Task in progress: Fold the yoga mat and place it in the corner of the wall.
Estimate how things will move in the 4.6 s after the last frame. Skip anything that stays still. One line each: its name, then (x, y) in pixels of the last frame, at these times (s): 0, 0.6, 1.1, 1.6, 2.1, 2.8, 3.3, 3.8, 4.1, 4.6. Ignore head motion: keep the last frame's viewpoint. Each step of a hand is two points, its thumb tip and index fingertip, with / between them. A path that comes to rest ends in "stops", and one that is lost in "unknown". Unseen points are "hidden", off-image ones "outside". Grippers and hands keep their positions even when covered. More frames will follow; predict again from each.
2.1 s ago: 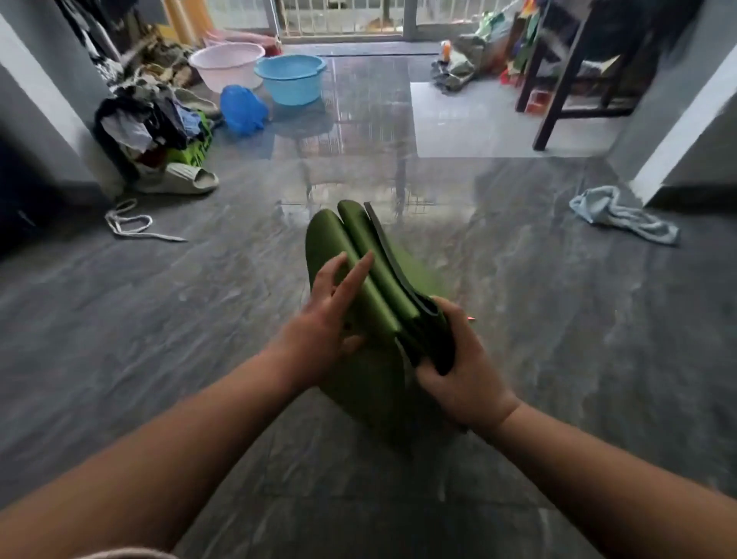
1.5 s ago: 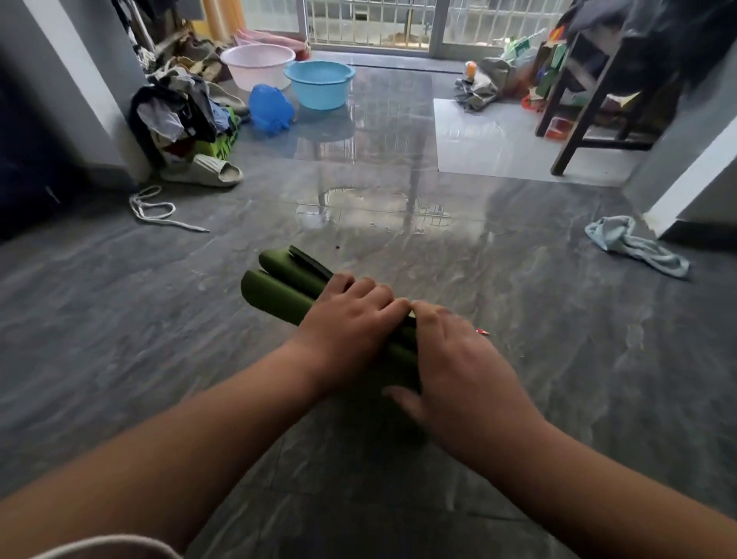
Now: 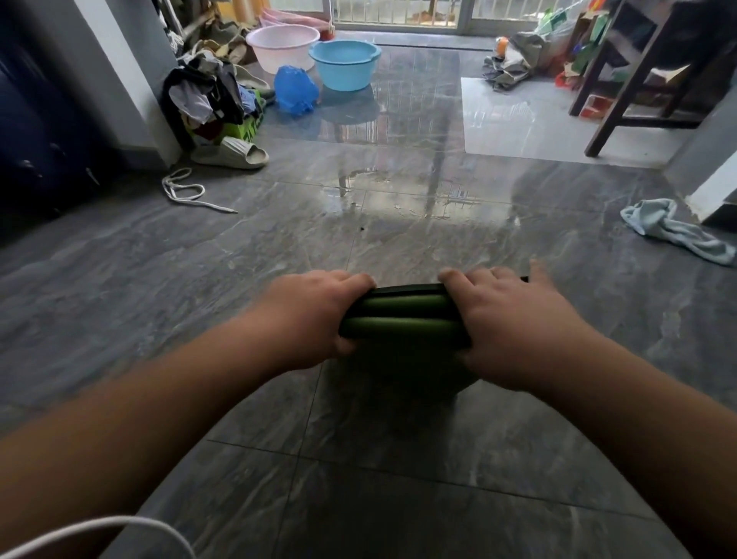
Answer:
green yoga mat: (403, 328) (420, 362) (421, 411) (420, 405) (420, 405) (420, 405) (419, 411) (423, 413) (439, 414) outside
left hand: (361, 339)/(378, 285) (374, 421)/(396, 403) (388, 396)/(393, 364) (401, 381)/(401, 349) (402, 344)/(396, 322) (395, 477)/(405, 433) (363, 412)/(342, 397) (366, 415)/(335, 392) (375, 421)/(348, 378) (578, 284)/(462, 221)
right hand: (451, 342)/(442, 280) (481, 459)/(463, 422) (469, 403)/(460, 377) (441, 402)/(453, 364) (449, 357)/(463, 328) (445, 464)/(451, 419) (473, 420)/(493, 418) (478, 422)/(500, 403) (501, 436)/(530, 403) outside

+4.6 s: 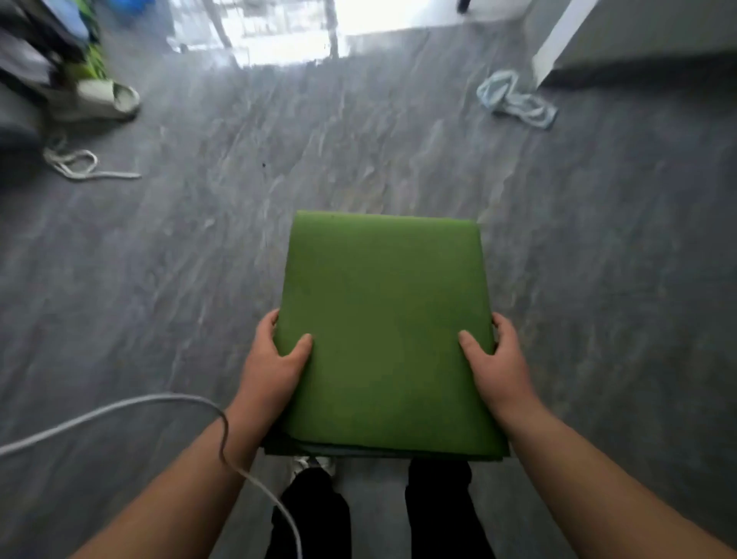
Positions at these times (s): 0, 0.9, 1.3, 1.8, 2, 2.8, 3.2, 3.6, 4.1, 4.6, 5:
green yoga mat: (387, 334) hidden hidden outside outside outside outside outside outside outside outside

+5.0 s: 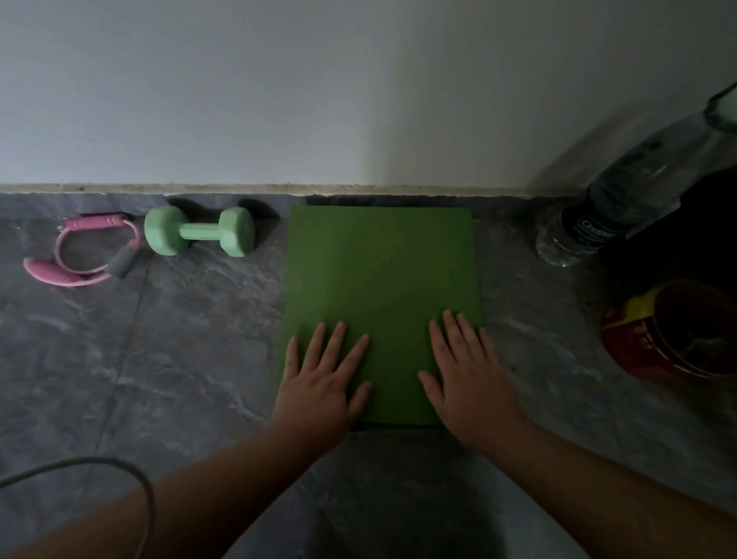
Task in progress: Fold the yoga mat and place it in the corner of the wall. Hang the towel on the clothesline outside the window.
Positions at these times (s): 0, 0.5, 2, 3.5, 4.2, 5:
left hand: (369, 381)/(363, 334) (357, 378)/(346, 330) unknown

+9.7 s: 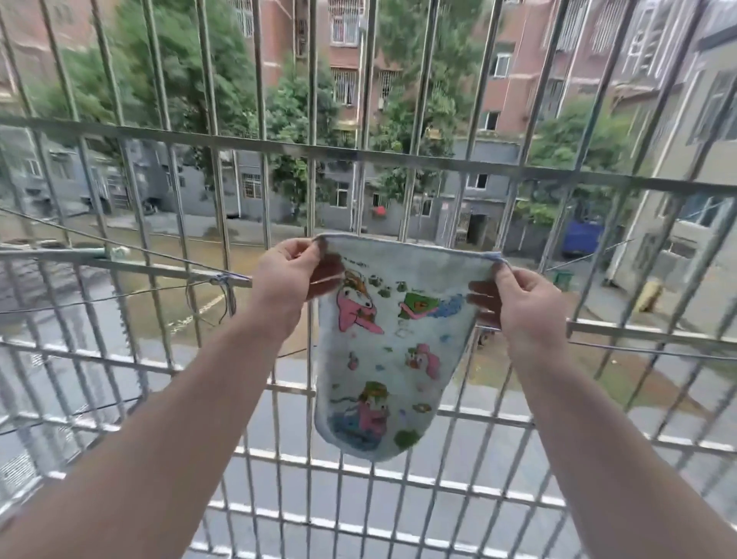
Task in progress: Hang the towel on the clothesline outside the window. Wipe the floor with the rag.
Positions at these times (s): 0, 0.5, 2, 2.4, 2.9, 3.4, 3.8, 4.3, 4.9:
light blue cartoon-print towel: (389, 340) (391, 312) (374, 369) (373, 370) (377, 381) (374, 386) (381, 372) (381, 372) hidden
left hand: (319, 245)/(327, 253) (355, 247)/(359, 222) (321, 321)/(338, 315) (327, 315)/(328, 321) (335, 330)/(338, 326) (331, 325)/(332, 326) (363, 320)/(380, 288) outside unknown
right hand: (497, 261)/(483, 274) (457, 259)/(461, 221) (438, 329)/(427, 328) (446, 336)/(435, 335) (438, 348)/(433, 347) (449, 339)/(443, 349) (462, 357)/(462, 331) outside unknown

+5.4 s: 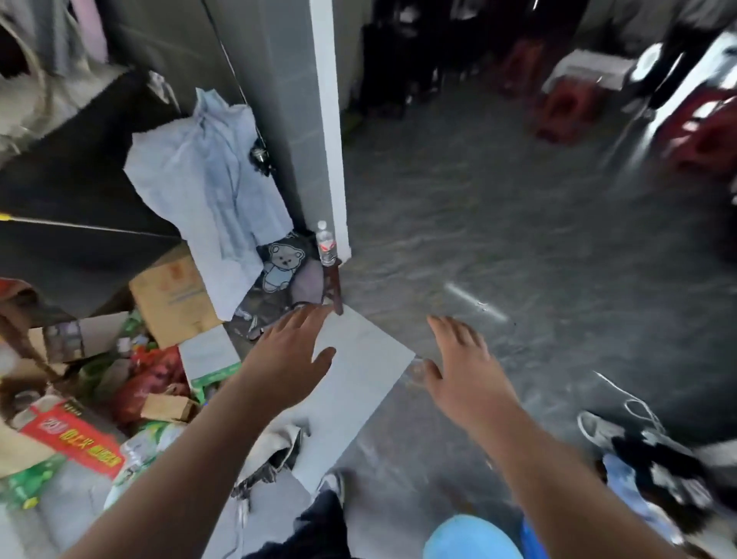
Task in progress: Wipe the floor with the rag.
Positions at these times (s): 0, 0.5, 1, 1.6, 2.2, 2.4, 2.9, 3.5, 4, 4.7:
left hand: (330, 348)/(331, 305) (382, 191)/(387, 172) (437, 123)/(434, 115) (417, 75)/(412, 72) (427, 31)/(425, 24) (423, 20)/(419, 14) (408, 5)/outside (408, 2)/outside (403, 20)/(403, 20) (404, 25)/(409, 24)
right hand: (428, 356)/(434, 311) (442, 204)/(452, 183) (478, 130)/(484, 117) (444, 67)/(449, 60) (446, 27)/(450, 21) (443, 14)/(444, 8) (420, 1)/outside outside (413, 19)/(414, 21) (410, 23)/(411, 23)

